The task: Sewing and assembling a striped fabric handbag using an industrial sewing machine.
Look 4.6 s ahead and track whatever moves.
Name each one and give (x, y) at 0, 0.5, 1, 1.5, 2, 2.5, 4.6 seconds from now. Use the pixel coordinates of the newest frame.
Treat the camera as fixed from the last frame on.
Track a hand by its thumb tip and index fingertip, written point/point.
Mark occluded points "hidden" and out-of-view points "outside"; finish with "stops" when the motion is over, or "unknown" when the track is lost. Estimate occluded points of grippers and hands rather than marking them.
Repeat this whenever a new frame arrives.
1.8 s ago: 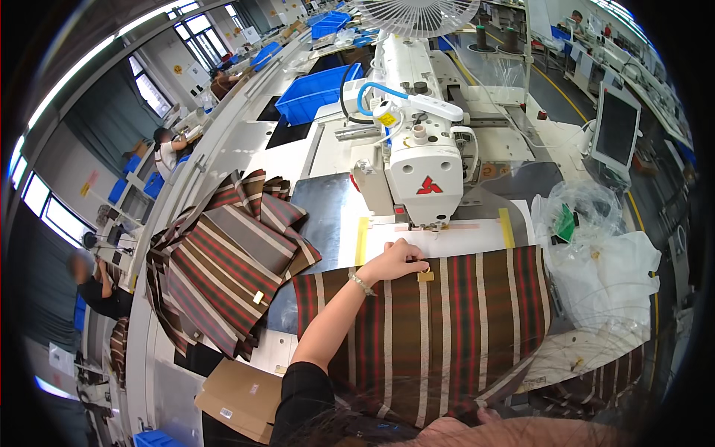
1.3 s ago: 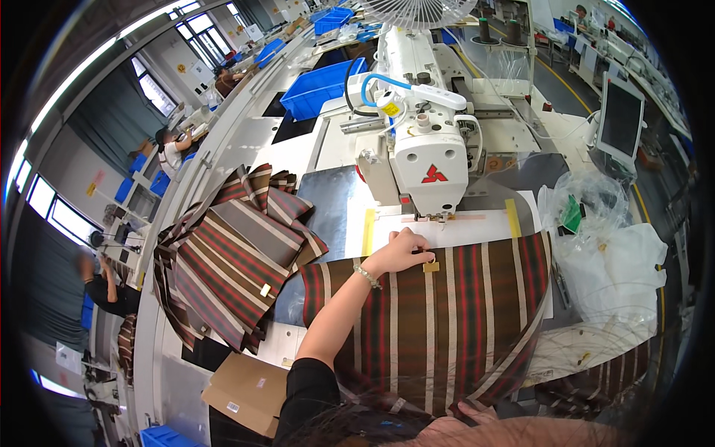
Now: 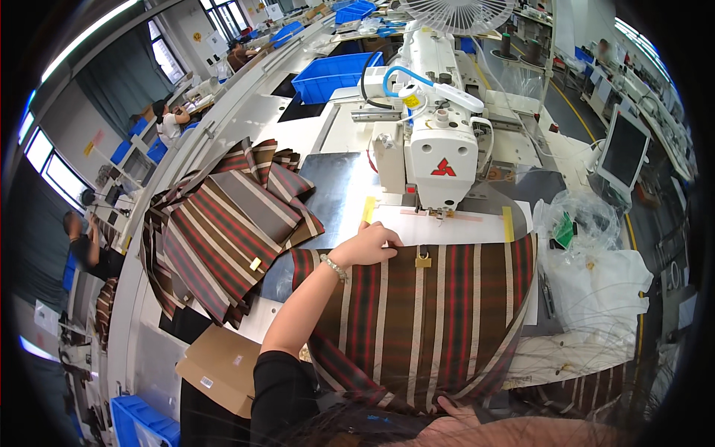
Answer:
striped fabric panel with gold clasp: (418, 324) (415, 324) (417, 325) (414, 326) (439, 338) (541, 394) hidden
left hand: (393, 254)/(398, 250) (425, 258)/(417, 250) (404, 266)/(404, 250) (387, 260)/(391, 251) (396, 272)/(394, 266) (494, 342)/(499, 334) (199, 324)/(204, 305)
right hand: (437, 400)/(435, 395) (438, 399)/(435, 396) (436, 400)/(433, 397) (437, 398)/(434, 394) (468, 401)/(470, 394) (504, 432)/(506, 427) (638, 330)/(644, 327)

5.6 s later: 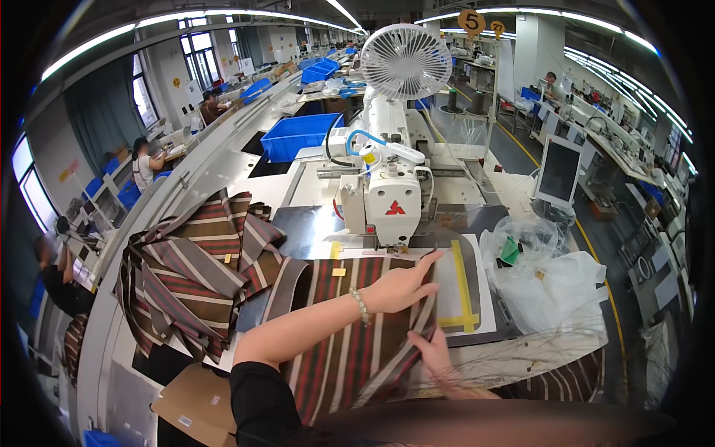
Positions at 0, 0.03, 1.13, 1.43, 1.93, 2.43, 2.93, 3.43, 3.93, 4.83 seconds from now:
striped fabric panel with gold clasp: (346, 335) (351, 336) (397, 340) (397, 335) (392, 325) stops
left hand: (429, 288)/(433, 256) (431, 294)/(432, 256) (371, 275)/(367, 260) (351, 281)/(364, 270) (345, 268)/(365, 264) stops
right hand: (406, 336)/(413, 316) (417, 330)/(425, 309) (438, 268)/(441, 256) (440, 275)/(439, 268) (443, 265)/(423, 263) stops

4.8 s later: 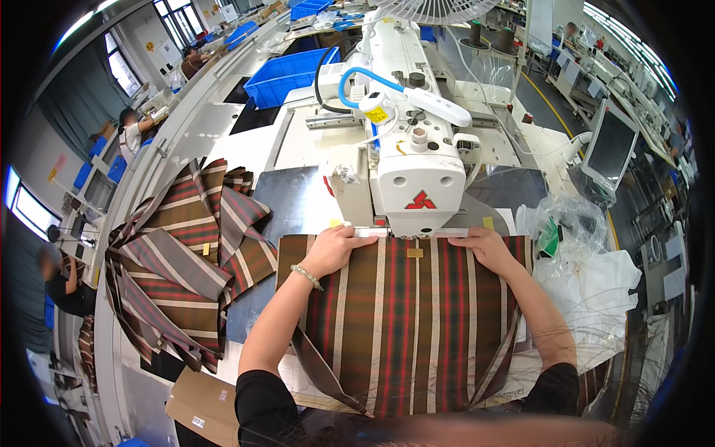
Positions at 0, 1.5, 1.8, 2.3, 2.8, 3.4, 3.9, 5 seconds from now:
small dark strap tab: hidden hidden hidden hidden hidden (561, 231) (424, 329) (423, 356)
left hand: (350, 244)/(375, 238) (351, 244)/(377, 236) (350, 245)/(375, 238) (346, 263)/(364, 241) (357, 303)/(375, 275) (366, 319)/(385, 293) (414, 334)/(430, 300) (416, 354)/(423, 347)
right hand: (473, 245)/(451, 240) (472, 244)/(452, 241) (471, 244)/(452, 241) (484, 250)/(469, 240) (556, 241)/(560, 243) (561, 239)/(563, 237) (426, 348)/(427, 328) (429, 356)/(424, 367)

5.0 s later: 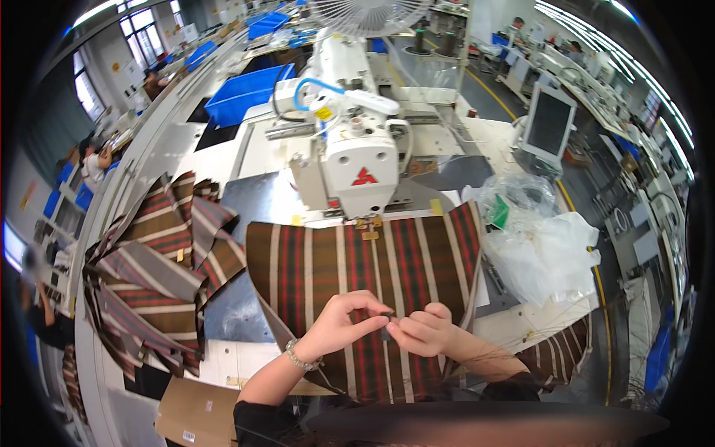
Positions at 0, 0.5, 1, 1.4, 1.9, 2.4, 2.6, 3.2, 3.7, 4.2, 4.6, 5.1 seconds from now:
small dark strap tab: (389, 321) (343, 312) (349, 314) (347, 317) (337, 320) (362, 316) (371, 321) (399, 335) (399, 330) stops
small gold metal ring: hidden hidden hidden hidden (522, 260) (407, 320) (398, 320) (399, 324) (397, 323) (396, 328) stops
left hand: (382, 319)/(388, 312) (337, 306)/(338, 303) (344, 312)/(346, 305) (342, 312)/(343, 306) (335, 322)/(335, 310) (358, 316)/(357, 313) (370, 335)/(370, 335) (389, 356)/(395, 347) (387, 347)/(395, 340) (378, 352)/(391, 340) stops
right hand: (395, 322)/(392, 330) (517, 238)/(520, 238) (525, 233)/(526, 231) (527, 236)/(528, 236) (522, 257)/(524, 253) (412, 321)/(415, 314) (404, 321)/(406, 313) (406, 328)/(413, 318) (404, 331)/(417, 325) (399, 333)/(402, 326) stops

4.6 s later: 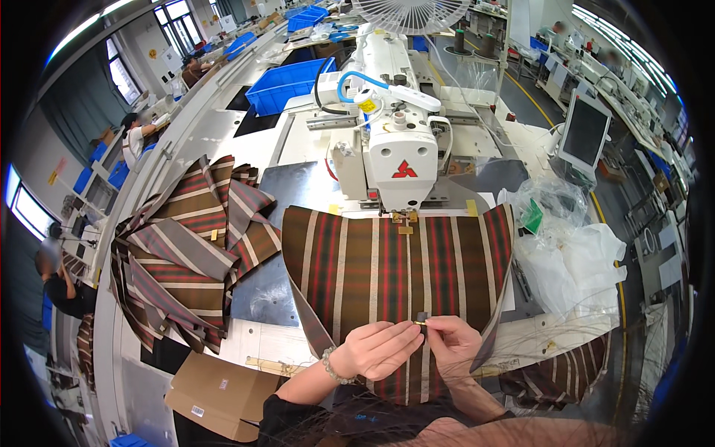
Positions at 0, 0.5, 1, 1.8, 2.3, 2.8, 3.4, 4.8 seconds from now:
small dark strap tab: (422, 320) (423, 319) (428, 316) (423, 313) (413, 319) (407, 308) (409, 292) (410, 241)
small gold metal ring: (421, 324) (419, 323) (425, 322) (423, 320) (413, 316) (409, 316) (410, 299) (411, 247)
left hand: (405, 346)/(415, 333) (404, 342)/(415, 332) (408, 340)/(421, 327) (409, 339)/(418, 331) (411, 339)/(411, 322) (402, 309)/(405, 294) (409, 290)/(408, 277) (399, 247)/(403, 233)
right hand: (427, 328)/(427, 322) (425, 330)/(427, 322) (432, 326)/(433, 322) (434, 327)/(429, 324) (423, 328)/(420, 321) (415, 322)/(417, 320) (419, 307)/(412, 299) (421, 255)/(417, 247)

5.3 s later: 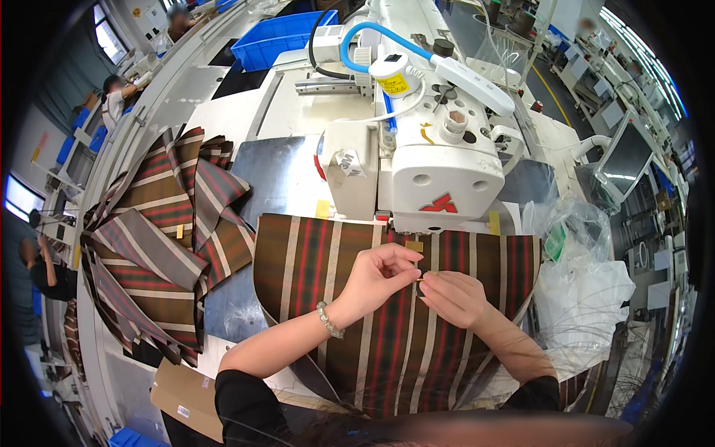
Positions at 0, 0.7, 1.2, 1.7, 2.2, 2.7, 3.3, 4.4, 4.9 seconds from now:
small dark strap tab: (420, 279) (412, 238) (412, 240) (411, 242) hidden hidden hidden hidden hidden
small gold metal ring: (420, 280) (413, 243) (414, 244) (415, 247) hidden hidden hidden hidden hidden
left hand: (416, 273)/(419, 257) (382, 263)/(389, 243) (394, 254)/(398, 237) (397, 250)/(406, 239) (397, 245)/(405, 236) (396, 246)/(406, 236) (397, 246)/(404, 234) (398, 247)/(396, 238) (397, 245)/(398, 236)
right hand: (427, 292)/(427, 287) (422, 249)/(420, 242) (418, 247)/(420, 241) (423, 254)/(421, 242) (420, 240)/(428, 228) (418, 236)/(430, 220) (422, 242)/(428, 230) (421, 247)/(419, 242) (421, 246)/(419, 241)

